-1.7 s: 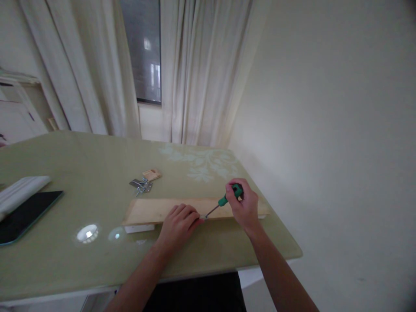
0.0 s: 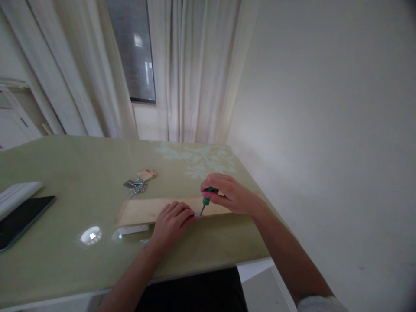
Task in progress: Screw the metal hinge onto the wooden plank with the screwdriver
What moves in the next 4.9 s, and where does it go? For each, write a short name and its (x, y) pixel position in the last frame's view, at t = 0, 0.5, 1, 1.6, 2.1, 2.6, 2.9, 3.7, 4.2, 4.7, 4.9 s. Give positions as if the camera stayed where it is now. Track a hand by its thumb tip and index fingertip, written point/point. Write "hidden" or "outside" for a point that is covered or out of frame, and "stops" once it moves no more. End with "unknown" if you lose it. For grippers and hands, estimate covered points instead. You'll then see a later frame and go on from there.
green-handled screwdriver: (207, 200) (206, 198) (204, 192) (208, 186) (207, 185) (208, 184) (206, 185) (207, 181) (206, 181) (205, 176) (207, 176)
metal hinge: (198, 217) (198, 219) (197, 214) (196, 205) (196, 206) (196, 202) (195, 200) (196, 199) (196, 201) (196, 202) (195, 196)
left hand: (196, 216)/(193, 216) (193, 216)/(192, 215) (194, 206)/(197, 208) (208, 204)/(207, 203) (206, 203)/(209, 196) unknown
right hand: (202, 195)/(203, 197) (199, 189)/(203, 190) (195, 188)/(196, 188) (202, 192)/(204, 186) (200, 193)/(201, 185) (199, 191)/(201, 184) (202, 194)/(196, 181) (203, 187)/(197, 180) (207, 186)/(195, 178) (206, 185)/(194, 168) (203, 185)/(195, 172)

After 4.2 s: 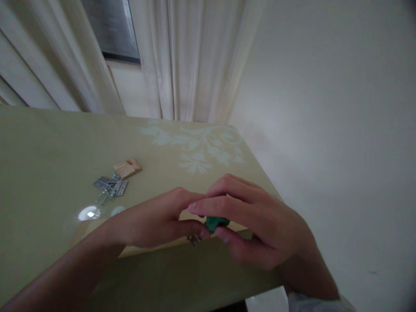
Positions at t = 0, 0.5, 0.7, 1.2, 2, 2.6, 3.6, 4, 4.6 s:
green-handled screwdriver: (215, 224) (214, 217) (217, 211) (216, 213) (211, 215) (218, 215) (215, 214) (212, 215) (217, 213)
metal hinge: (194, 239) (195, 240) (193, 227) (195, 237) (195, 240) (194, 243) hidden hidden hidden
left hand: (215, 235)/(216, 232) (217, 232)/(214, 228) (223, 243)/(219, 233) (216, 232)/(217, 227) (216, 236)/(216, 229) (219, 237)/(217, 232) (221, 237)/(217, 229) (223, 241)/(218, 232) (224, 236)/(220, 221)
right hand: (217, 233)/(192, 217) (214, 232)/(189, 201) (209, 230)/(192, 204) (212, 228)/(192, 203) (215, 232)/(195, 203) (212, 228)/(195, 209) (208, 235)/(192, 203) (209, 234)/(190, 204) (208, 236)/(197, 198)

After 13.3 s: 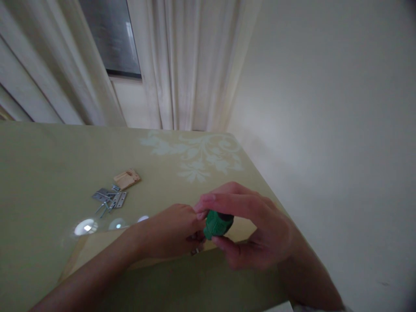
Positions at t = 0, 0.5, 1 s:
small metal screw: hidden (160, 193) (95, 196)

